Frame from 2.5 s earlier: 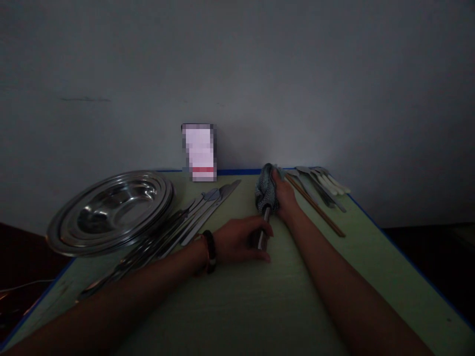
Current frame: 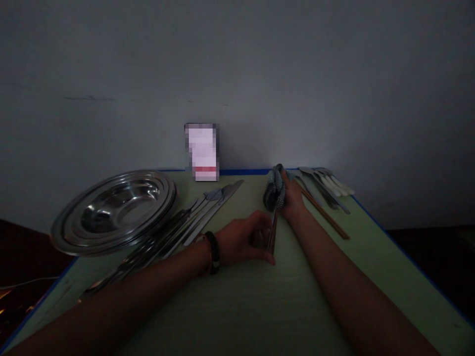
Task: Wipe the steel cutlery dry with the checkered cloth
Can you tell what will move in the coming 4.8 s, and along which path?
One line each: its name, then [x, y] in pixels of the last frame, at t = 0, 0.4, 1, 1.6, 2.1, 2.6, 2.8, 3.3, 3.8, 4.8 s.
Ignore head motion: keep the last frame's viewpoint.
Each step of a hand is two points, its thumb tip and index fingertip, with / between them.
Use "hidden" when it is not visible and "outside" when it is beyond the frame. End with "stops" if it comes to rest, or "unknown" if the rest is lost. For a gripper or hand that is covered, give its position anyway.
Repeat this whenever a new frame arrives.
steel table knife: [275, 216] [270, 211] [264, 172] [265, 175] [264, 178] [265, 178] [262, 177] [258, 176] [269, 170] [259, 212]
blue-grey checkered cloth: [275, 188] [269, 191] [260, 196] [257, 195] [256, 196] [255, 194] [254, 197] [251, 197] [257, 195] [266, 185]
left hand: [275, 266]/[270, 233] [273, 234]/[259, 228] [264, 215]/[257, 231] [259, 210]/[254, 225] [258, 208]/[253, 226] [261, 211]/[257, 222] [261, 217]/[255, 235] [256, 215]/[258, 222] [255, 220]/[255, 226] [265, 223]/[254, 234]
right hand: [282, 168]/[276, 174] [275, 168]/[270, 176] [263, 176]/[260, 179] [258, 200]/[253, 193] [258, 205]/[253, 198] [254, 203]/[249, 197] [253, 194]/[251, 193] [253, 196]/[249, 194] [261, 179]/[258, 180] [276, 167]/[269, 170]

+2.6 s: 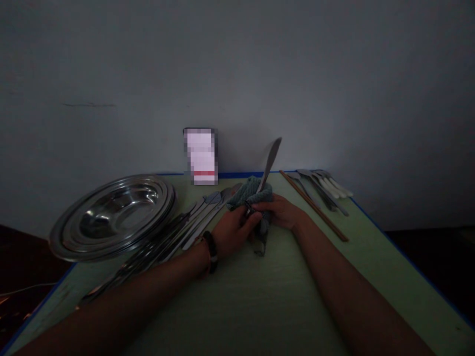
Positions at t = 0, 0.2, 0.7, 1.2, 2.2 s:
steel table knife: [263, 181] [261, 181] [257, 179] [267, 173] [258, 215]
blue-grey checkered cloth: [253, 197] [252, 200] [250, 200] [256, 198] [264, 188]
left hand: [260, 214]/[256, 225] [260, 220]/[254, 238] [255, 218]/[257, 225] [254, 223]/[254, 229] [264, 226]/[253, 237]
right hand: [253, 206]/[247, 200] [252, 197]/[250, 196] [251, 199]/[248, 197] [259, 182]/[256, 183] [274, 170]/[268, 173]

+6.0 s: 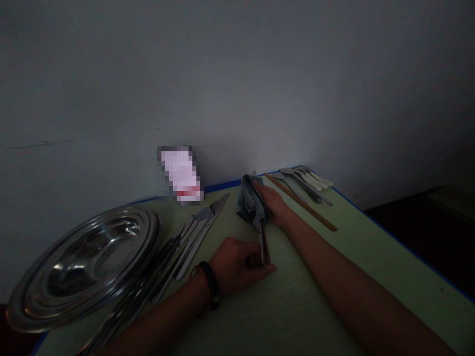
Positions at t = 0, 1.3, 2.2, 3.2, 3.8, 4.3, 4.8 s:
steel table knife: [263, 229] [253, 202] [253, 204] [262, 204] [259, 202] [256, 200] [254, 198]
left hand: [273, 268]/[256, 271] [260, 237]/[251, 250] [254, 229]/[255, 256] [256, 231]/[258, 247] [258, 238]/[263, 223] [257, 235]/[256, 212] [254, 232]/[254, 214]
right hand: [251, 181]/[247, 188] [246, 187]/[245, 186] [239, 194]/[240, 189] [254, 180]/[250, 186] [253, 179]/[250, 184] [248, 184]/[247, 184] [246, 188]/[244, 188]

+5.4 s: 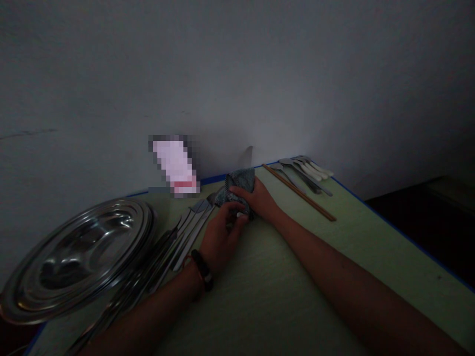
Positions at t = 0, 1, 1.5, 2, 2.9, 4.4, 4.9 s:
steel table knife: [246, 182] [236, 179] [255, 213] [258, 212] [255, 214] stops
blue-grey checkered cloth: [237, 190] [232, 194] [255, 185] [256, 185] [259, 185] hidden [251, 187]
left hand: [245, 217]/[245, 210] [250, 226]/[254, 219] [250, 250]/[261, 255] [250, 249]/[261, 232] [252, 233]/[248, 238] [255, 244]/[245, 251] [256, 239]/[245, 248]
right hand: [231, 187]/[238, 180] [233, 185]/[232, 186] [260, 168]/[255, 173] unknown

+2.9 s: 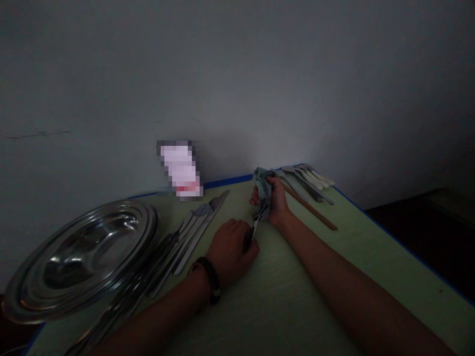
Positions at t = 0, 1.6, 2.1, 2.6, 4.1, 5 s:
steel table knife: [258, 220] [259, 222] [256, 221] [260, 224] [253, 210] [258, 220]
left hand: [254, 239]/[250, 244] [257, 250]/[247, 257] [258, 245]/[247, 254] [254, 255]/[246, 261] [255, 233]/[247, 249] [260, 239]/[254, 255]

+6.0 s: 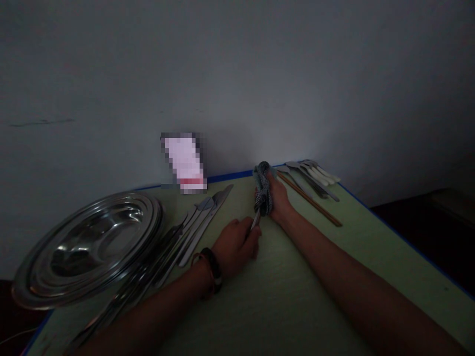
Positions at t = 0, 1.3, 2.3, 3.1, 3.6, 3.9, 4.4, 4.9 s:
steel table knife: [258, 214] [254, 212] [256, 214] [259, 194] [260, 223] [259, 204] [274, 212] [256, 183]
blue-grey checkered cloth: [262, 188] [258, 189] [261, 193] [251, 195] [254, 196] [256, 196] [283, 178] [296, 173]
left hand: [259, 227]/[256, 245] [257, 224]/[255, 238] [261, 229]/[256, 248] [256, 219]/[251, 247] [264, 238]/[249, 262] [265, 230]/[257, 248] [262, 257]/[248, 266] [250, 217]/[250, 235]
right hand: [267, 169]/[262, 179] [268, 173]/[258, 187] [271, 174]/[262, 189] [261, 178]/[253, 189] unknown

